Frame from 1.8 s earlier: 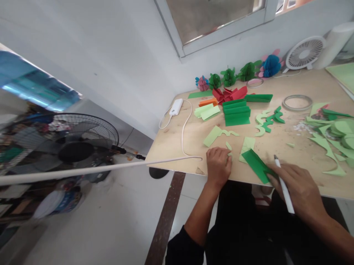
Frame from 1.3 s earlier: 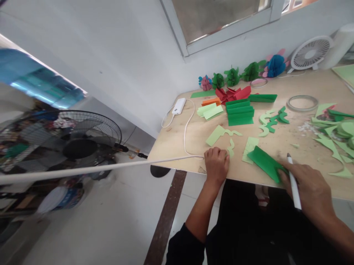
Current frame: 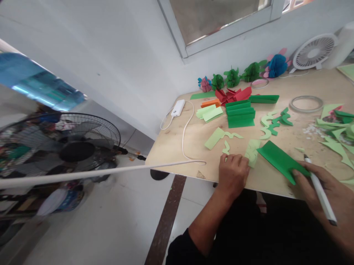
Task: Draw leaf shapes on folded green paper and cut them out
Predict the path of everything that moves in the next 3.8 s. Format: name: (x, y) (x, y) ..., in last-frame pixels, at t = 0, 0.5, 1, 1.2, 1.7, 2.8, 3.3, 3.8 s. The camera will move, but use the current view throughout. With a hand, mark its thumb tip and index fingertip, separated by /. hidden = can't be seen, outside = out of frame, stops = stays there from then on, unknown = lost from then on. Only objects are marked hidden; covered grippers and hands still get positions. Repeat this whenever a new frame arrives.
stack of folded green paper: (282, 161) (284, 161) (285, 161) (283, 161) (283, 161) hidden (274, 158) (274, 158)
light green wavy paper template: (226, 148) (226, 148) (226, 148) (225, 154) (226, 158) (239, 160) stops
light green cutout with rectangular end: (252, 152) (260, 138) stops
left hand: (248, 166)/(247, 164) (255, 154)/(254, 155) (241, 156)/(239, 151) (228, 162)/(224, 157) (227, 165)/(226, 164) (251, 164)/(248, 160) (261, 155)/(253, 161) (258, 163)/(244, 148)

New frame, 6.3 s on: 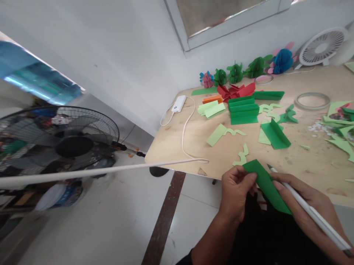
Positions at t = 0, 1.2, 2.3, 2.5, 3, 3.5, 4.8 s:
white marker pen: (310, 211) (282, 176) (287, 180) (285, 180) (293, 184) stops
single folded green paper: (265, 184) (262, 165) (266, 164) stops
light green wavy paper template: (242, 156) (239, 158) (262, 162) (263, 163) (263, 163) (266, 164) (265, 164)
left hand: (260, 172)/(253, 177) (240, 169)/(237, 167) (266, 176)/(264, 175) (266, 175)/(264, 166) (269, 178)/(267, 169) (273, 179)/(272, 171) (271, 179)/(269, 170)
right hand: (274, 183)/(269, 178) (270, 162)/(269, 156) (275, 171)/(271, 160) (275, 172)/(267, 160) (278, 175)/(268, 164) (280, 180)/(269, 163) (279, 179)/(268, 163)

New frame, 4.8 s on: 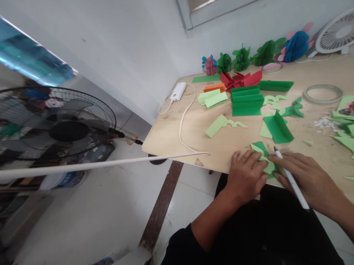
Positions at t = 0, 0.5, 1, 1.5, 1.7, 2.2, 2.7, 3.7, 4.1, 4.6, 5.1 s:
left hand: (268, 174)/(267, 165) (268, 176)/(266, 166) (261, 169)/(264, 161) (259, 163)/(262, 158) (259, 162)/(263, 159) (261, 162)/(263, 158) (262, 161)/(262, 159) (263, 160)/(262, 158) (263, 162)/(261, 158) (263, 162)/(264, 160) (264, 163)/(263, 162)

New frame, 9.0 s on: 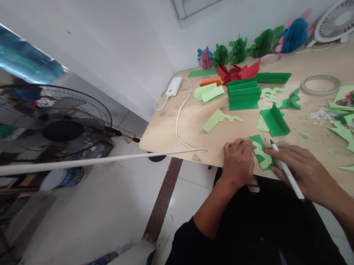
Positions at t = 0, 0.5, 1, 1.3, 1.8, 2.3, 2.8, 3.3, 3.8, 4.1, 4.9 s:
white marker pen: (287, 170) (287, 171) (287, 171) (287, 171) (287, 172) (286, 171) (284, 171) (283, 171) (282, 172) stops
right hand: (272, 166)/(264, 152) (272, 166)/(265, 149) (272, 167)/(264, 149) (272, 167)/(263, 152) (271, 167)/(263, 152) (271, 166)/(264, 153) (270, 165)/(264, 153) (269, 166)/(263, 153) (269, 167)/(262, 153) (269, 167)/(257, 156) (268, 168)/(256, 154)

